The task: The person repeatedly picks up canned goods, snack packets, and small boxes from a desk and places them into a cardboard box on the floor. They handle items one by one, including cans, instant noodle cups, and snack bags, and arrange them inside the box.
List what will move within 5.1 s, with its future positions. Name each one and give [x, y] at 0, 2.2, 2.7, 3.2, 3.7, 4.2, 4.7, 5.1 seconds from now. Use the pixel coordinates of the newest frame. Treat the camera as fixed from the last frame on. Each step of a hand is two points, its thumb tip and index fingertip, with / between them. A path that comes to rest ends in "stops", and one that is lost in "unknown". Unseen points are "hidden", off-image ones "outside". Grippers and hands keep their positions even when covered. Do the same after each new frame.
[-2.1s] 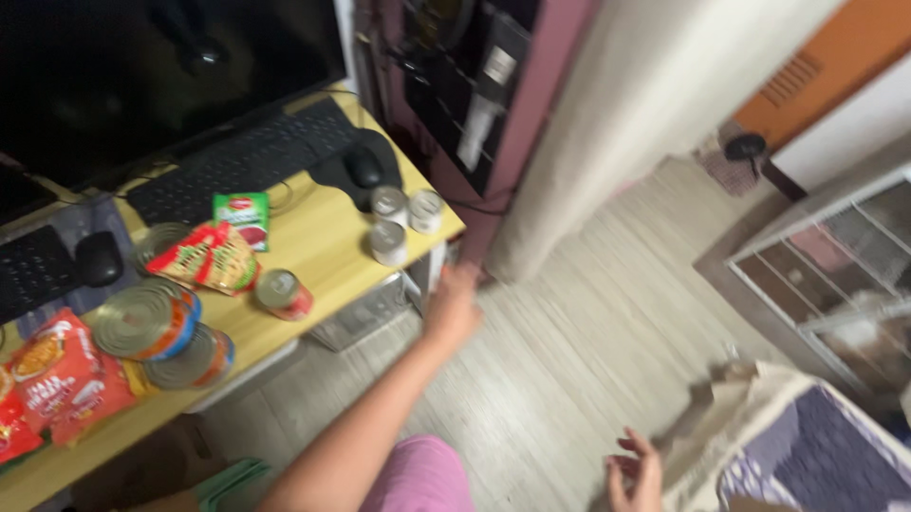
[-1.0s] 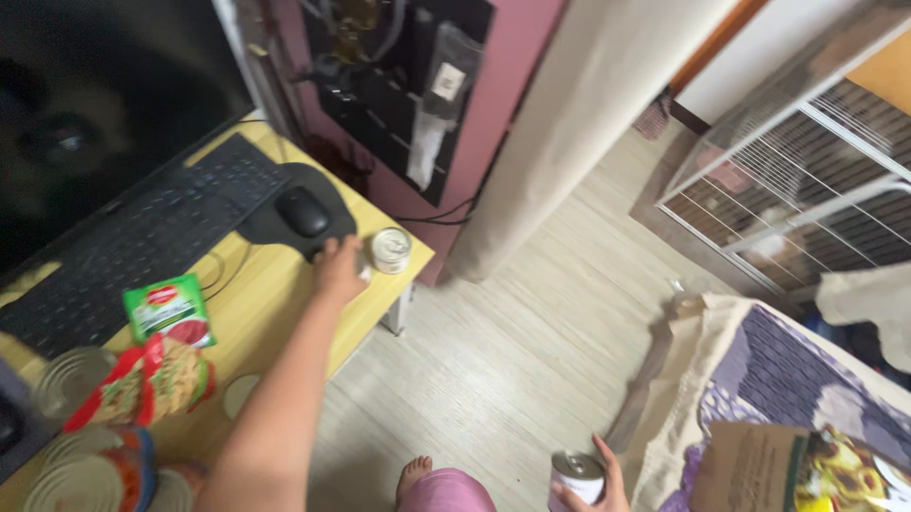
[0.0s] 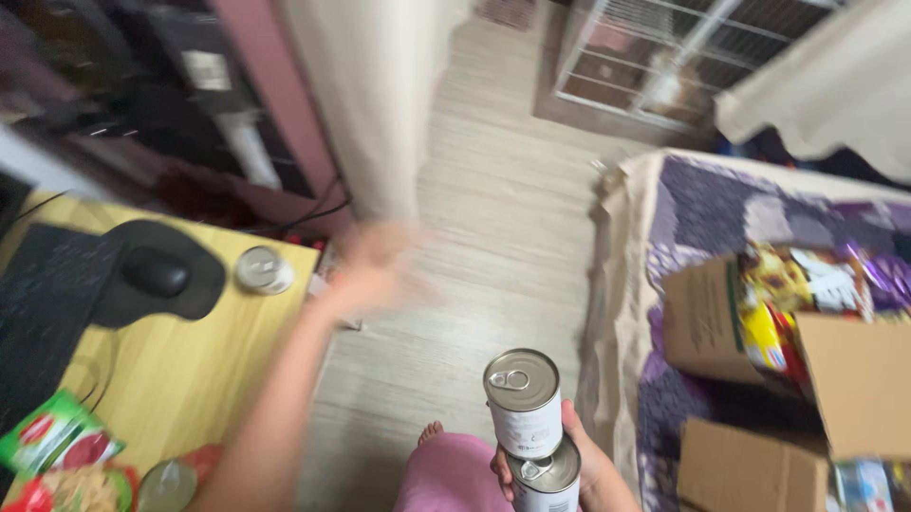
white-label can: [547, 481] hidden hidden hidden [815, 501] [695, 398] [655, 385] [666, 398]
white-label can: [524, 402] hidden hidden outside outside outside outside outside
white-label can: [263, 270] [672, 402] [677, 398] [677, 398] [677, 398] hidden hidden hidden
left hand: [413, 320]/[423, 265] [644, 388]/[662, 403] [625, 402]/[630, 390] [694, 438]/[683, 425] outside/[790, 467] [662, 400]/[687, 403] [638, 387]/[659, 398] [739, 477]/[738, 475]

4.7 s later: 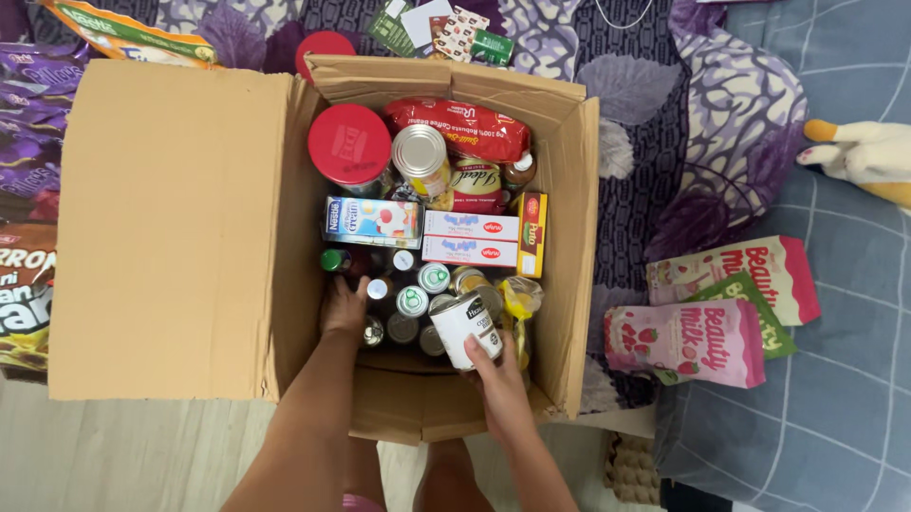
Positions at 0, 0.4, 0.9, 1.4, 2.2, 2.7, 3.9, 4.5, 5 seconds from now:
white-label can: [464, 330] [422, 357] [366, 339] [370, 336] hidden hidden [406, 332] hidden hidden
left hand: [353, 303]/[365, 272] [392, 342]/[403, 305] [370, 354]/[366, 319] [373, 359]/[370, 320] [419, 343]/[394, 306] [412, 331]/[385, 312] [414, 328]/[397, 305] outside outside
right hand: [472, 340]/[478, 330] [427, 367]/[442, 334] [405, 454]/[407, 421] [407, 443]/[409, 413] [395, 450]/[396, 418] [393, 447]/[396, 416] [463, 352]/[466, 308] [479, 293]/[475, 265] unknown

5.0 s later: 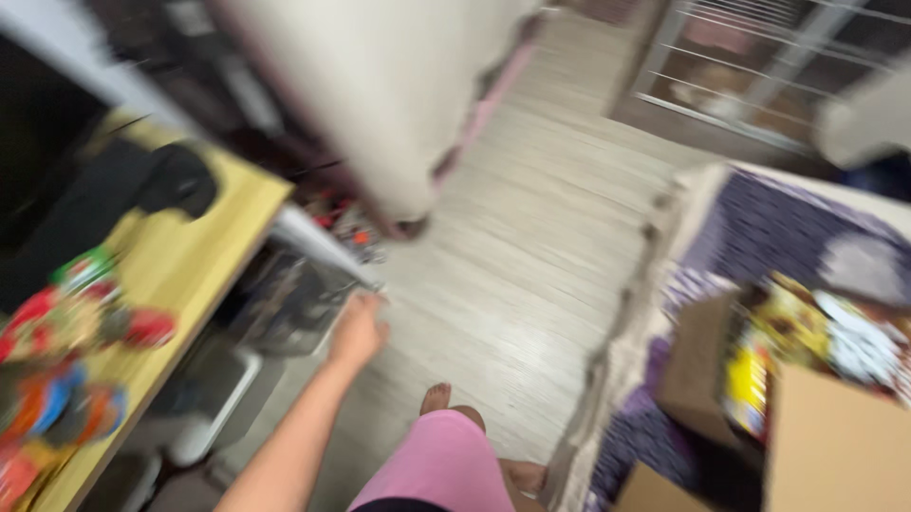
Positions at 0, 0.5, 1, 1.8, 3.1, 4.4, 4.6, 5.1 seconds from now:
small red can: [142, 327] [161, 421] [280, 362] [550, 343] [706, 501] [654, 488] stops
left hand: [380, 327]/[368, 298] [186, 395]/[129, 391] [332, 354]/[293, 306] [549, 388]/[560, 278] [693, 425]/[727, 412] [646, 419]/[682, 413] [651, 424]/[688, 418] [752, 500]/[782, 505]

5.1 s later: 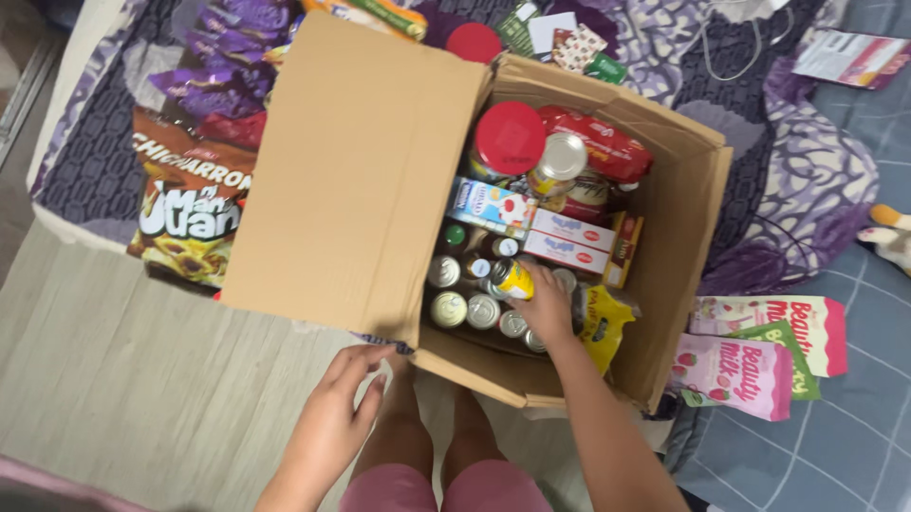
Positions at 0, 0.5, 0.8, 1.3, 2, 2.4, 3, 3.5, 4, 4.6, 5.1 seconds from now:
white-label can: [444, 272] [444, 272] [444, 272] [444, 272] [444, 272] [444, 272] [444, 272] [444, 272] [444, 272] [444, 272] [540, 321]
small red can: [448, 309] [448, 309] [448, 309] [448, 309] [465, 310] [469, 285] [467, 284] [469, 299] [473, 322] [463, 335] [482, 284]
small yellow can: [512, 280] [487, 386] [461, 367] [509, 390] [600, 366] [597, 366] [601, 362] [553, 323] [544, 318] stops
left hand: [384, 381]/[389, 345] [503, 404]/[492, 349] [475, 368]/[453, 341] [515, 382]/[498, 360] [481, 330]/[478, 287] [462, 283]/[477, 267] [458, 283]/[472, 270] [458, 288]/[471, 266] [469, 365]/[474, 305] [456, 390]/[470, 324] [475, 293]/[484, 265]
right hand: [509, 305]/[522, 264] [484, 413]/[496, 355] [494, 422]/[495, 387] [509, 417]/[533, 365] [587, 388]/[622, 357] [584, 384]/[620, 354] [588, 380]/[623, 349] [578, 337]/[565, 309] [475, 317]/[466, 289] [481, 335]/[474, 296] [562, 348]/[568, 298]

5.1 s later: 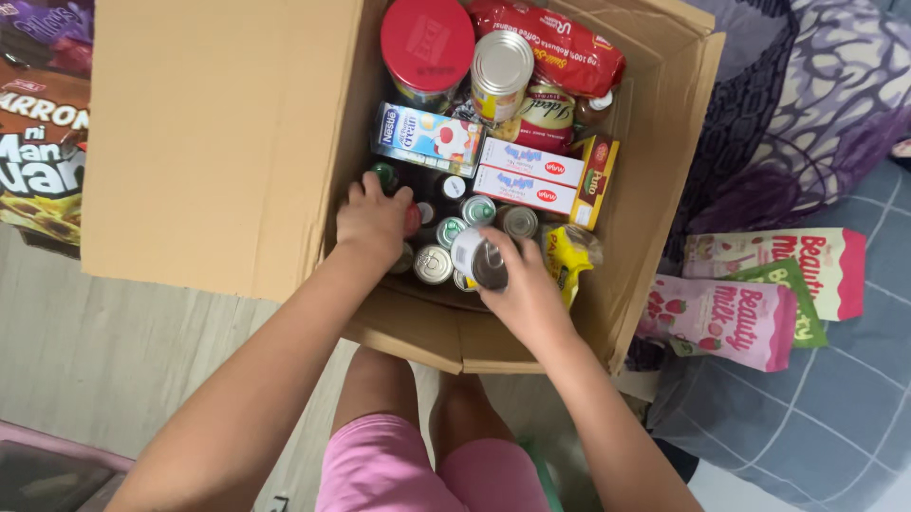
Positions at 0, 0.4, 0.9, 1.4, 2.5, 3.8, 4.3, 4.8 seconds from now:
white-label can: [480, 257] [488, 259] [504, 267] [504, 275] [380, 221] hidden hidden hidden
small red can: [404, 219] [395, 210] [387, 202] [388, 209] [338, 272] [380, 205] [377, 197] [386, 205]
left hand: [392, 230]/[402, 196] [397, 229]/[401, 200] [393, 226]/[392, 221] [406, 253]/[410, 228] [351, 319]/[352, 237] [379, 232]/[384, 210] [376, 224]/[391, 193] [368, 239]/[382, 196]
right hand: [483, 292]/[486, 234] [491, 289]/[493, 228] [507, 296]/[513, 236] [514, 294]/[518, 237] [393, 230]/[389, 197] [404, 210]/[378, 209] [397, 204]/[375, 205] [403, 210]/[382, 208]

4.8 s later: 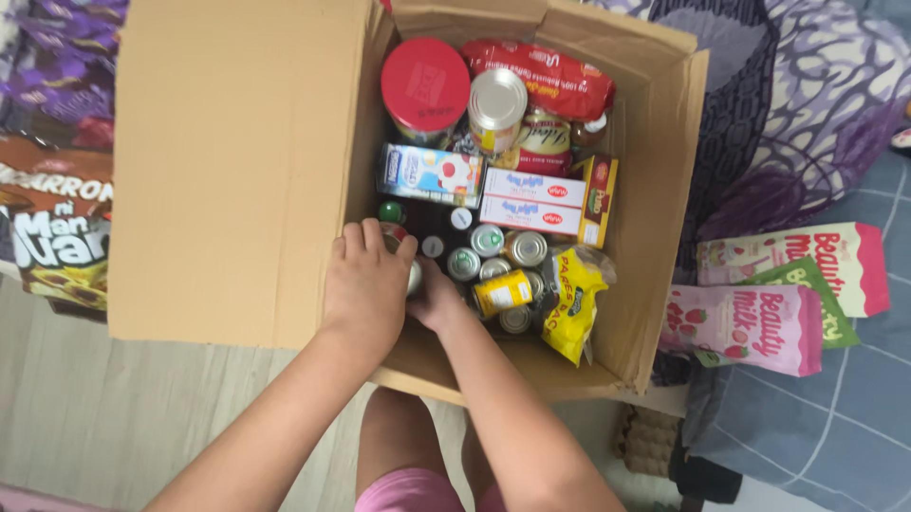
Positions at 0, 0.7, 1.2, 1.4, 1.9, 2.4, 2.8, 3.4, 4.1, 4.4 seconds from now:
white-label can: hidden [480, 313] [479, 292] [476, 289] [374, 268] [372, 263] [432, 248] [554, 207] stops
white-label can: [449, 300] [449, 300] [449, 300] [449, 300] [449, 300] [449, 300] [449, 300] [449, 300] [449, 300] [454, 280]
left hand: [385, 291]/[395, 248] [400, 270]/[411, 250] [401, 270]/[409, 254] [400, 267]/[411, 245] [337, 415]/[329, 361] [327, 439]/[322, 383] [392, 311]/[381, 239] [403, 286]/[402, 236] [395, 288]/[406, 252] [446, 304]/[442, 242]
right hand: [415, 256]/[395, 256] [504, 292]/[491, 293] [503, 271]/[494, 271] [498, 269]/[492, 267] [374, 299]/[383, 245] [378, 295]/[355, 239] [426, 293]/[435, 210] [542, 231]/[570, 177] [520, 272]/[513, 242] [524, 266]/[515, 244]

